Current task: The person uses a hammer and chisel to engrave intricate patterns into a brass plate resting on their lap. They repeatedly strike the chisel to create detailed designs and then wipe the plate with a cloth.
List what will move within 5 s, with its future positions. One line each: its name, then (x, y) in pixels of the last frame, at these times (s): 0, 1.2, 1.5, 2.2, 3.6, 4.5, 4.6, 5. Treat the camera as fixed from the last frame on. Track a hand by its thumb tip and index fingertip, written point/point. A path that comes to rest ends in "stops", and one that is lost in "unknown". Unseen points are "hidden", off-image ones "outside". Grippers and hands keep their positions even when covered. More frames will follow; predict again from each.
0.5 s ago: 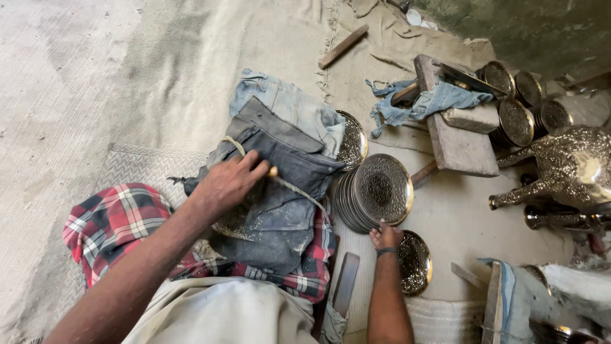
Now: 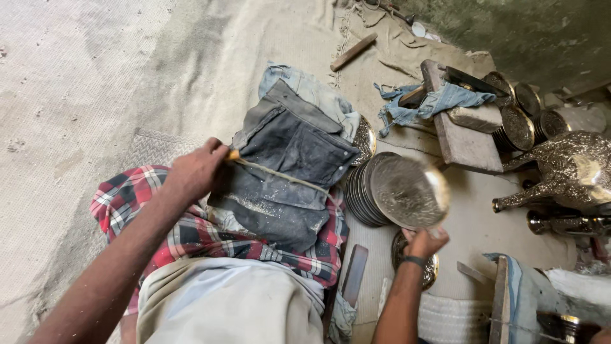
engraved brass plate: (409, 193) (286, 150) (286, 150) (280, 141) (282, 139) (281, 129) (279, 131) (295, 139)
pale blue wiping rag: (342, 317) (341, 308) (346, 319) (308, 138) (309, 169) (263, 150) (282, 177) (343, 282)
orange-handled engraving tool: (233, 155) (216, 159) (237, 93) (255, 92) (251, 99) (245, 95) (244, 96) (222, 177)
twisted beige rope: (282, 176) (261, 196) stops
left hand: (219, 168)/(224, 151) (215, 168)/(216, 157) (244, 103)/(240, 93) (256, 102)/(254, 103) (253, 103)/(264, 103) (245, 98)/(257, 98) (245, 99)/(256, 98) (228, 185)/(234, 178)
right hand: (420, 227)/(441, 226) (335, 304)/(344, 288) (351, 315)/(360, 304) (316, 172)/(331, 151) (314, 187)/(312, 172) (258, 179)/(245, 169) (287, 203)/(273, 194) (344, 266)/(348, 246)

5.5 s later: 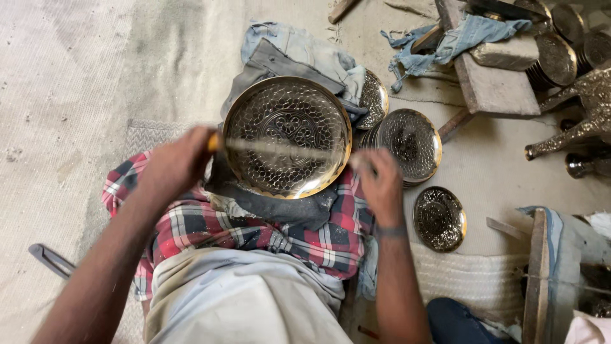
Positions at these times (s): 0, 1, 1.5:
orange-handled engraving tool: (213, 142) (197, 178) (291, 235)
twisted beige rope: (282, 149) (288, 112) (282, 110)
left hand: (218, 152)/(215, 137) (208, 174)/(212, 169) (275, 249)/(274, 231)
right hand: (358, 161)/(357, 158) (322, 188)/(331, 170) (301, 245)/(302, 233)

